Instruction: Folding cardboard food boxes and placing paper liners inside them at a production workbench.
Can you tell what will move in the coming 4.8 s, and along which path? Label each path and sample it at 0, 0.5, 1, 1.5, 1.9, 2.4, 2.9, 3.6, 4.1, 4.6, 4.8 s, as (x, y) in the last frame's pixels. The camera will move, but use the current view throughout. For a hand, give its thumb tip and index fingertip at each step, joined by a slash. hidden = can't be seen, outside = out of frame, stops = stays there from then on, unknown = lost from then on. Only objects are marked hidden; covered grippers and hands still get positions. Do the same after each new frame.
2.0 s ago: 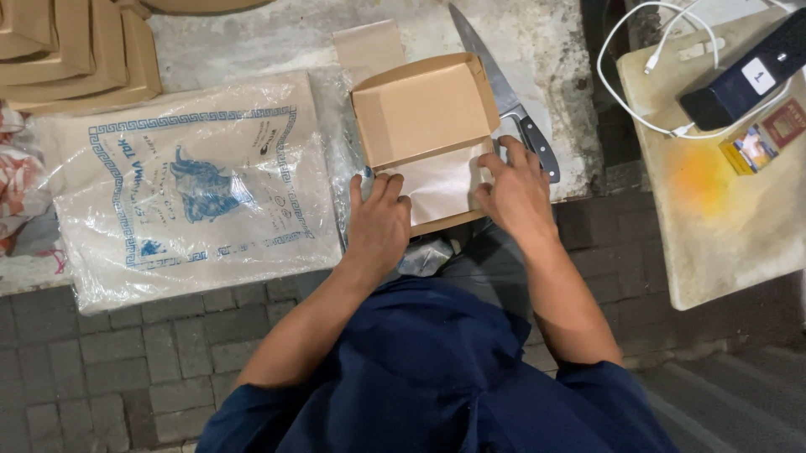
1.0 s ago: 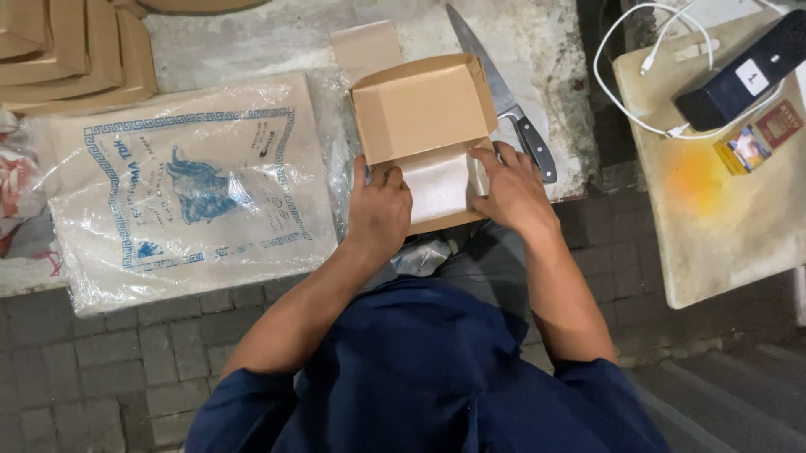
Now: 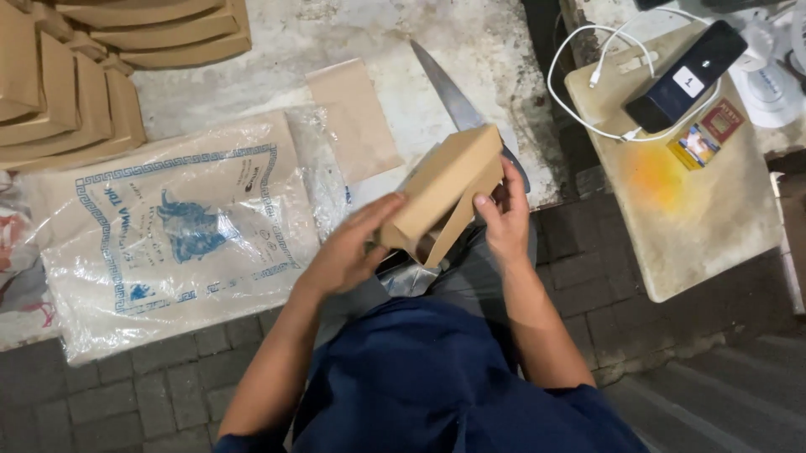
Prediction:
brown cardboard food box: (443, 191) (428, 174) (426, 173) (410, 178) outside outside outside outside outside hidden hidden
brown cardboard food box: hidden hidden hidden hidden outside outside hidden hidden outside (461, 212) (431, 248)
left hand: (388, 250)/(401, 198) (412, 239)/(391, 198) (418, 250)/(399, 199) (418, 242)/(388, 192) outside outside (354, 135)/(347, 111) outside outside (446, 256)/(430, 217) (375, 188)/(377, 166)
right hand: (479, 195)/(504, 159) (428, 233)/(440, 213) (419, 235)/(431, 198) (426, 289)/(444, 201) (436, 209)/(435, 191) (453, 204)/(445, 202) (439, 207)/(439, 205) (439, 205)/(435, 203) (438, 211)/(451, 184) (466, 246)/(513, 176) (504, 253)/(511, 178)

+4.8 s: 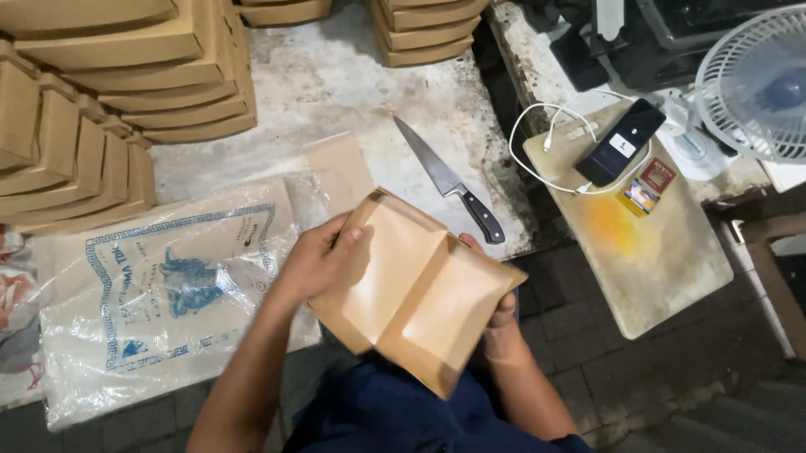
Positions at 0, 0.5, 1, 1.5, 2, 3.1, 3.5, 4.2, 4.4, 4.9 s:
brown cardboard food box: (413, 289) (460, 240) (465, 203) (464, 215) (383, 209) (378, 221) stops
glossy paper liner: (340, 171) (340, 171) (340, 171) (335, 174) (300, 112) (386, 235) (385, 237) (388, 245) stops
left hand: (362, 236)/(364, 218) (343, 207)/(334, 193) (387, 266)/(365, 226) (370, 214)/(369, 217) (343, 192)/(349, 179) (371, 291)/(373, 290) (379, 294)/(365, 287) (357, 276)/(359, 270) (355, 271)/(359, 267) (351, 272)/(362, 248)
right hand: (481, 292)/(483, 226) (534, 283)/(516, 238) (513, 257)/(513, 218) (510, 266)/(510, 231) (437, 236)/(445, 216) (434, 258)/(431, 240) (437, 267)/(417, 244) (427, 275)/(413, 236) (424, 276)/(409, 240) (430, 271)/(425, 225)

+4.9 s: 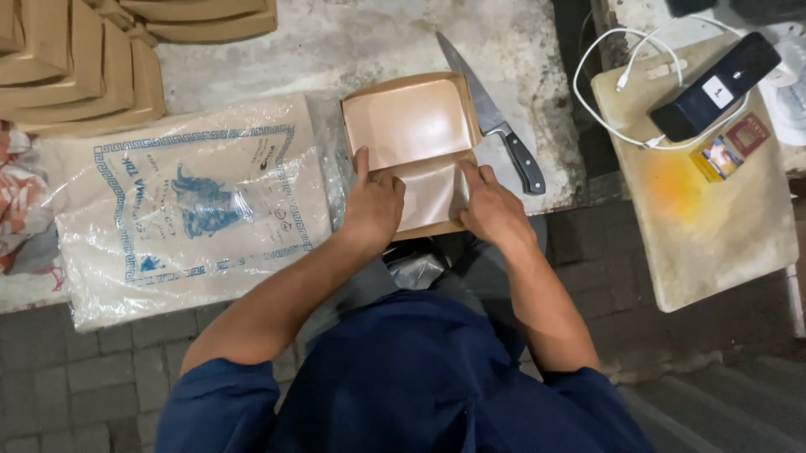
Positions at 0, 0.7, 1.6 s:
brown cardboard food box: (413, 156) (409, 159) (437, 158)
glossy paper liner: (421, 179) (416, 181) (442, 171)
left hand: (376, 207)/(390, 182) (372, 214)/(376, 201) (377, 160)/(363, 134)
right hand: (460, 215)/(461, 164) (466, 214)/(459, 174) (500, 194)/(514, 170)

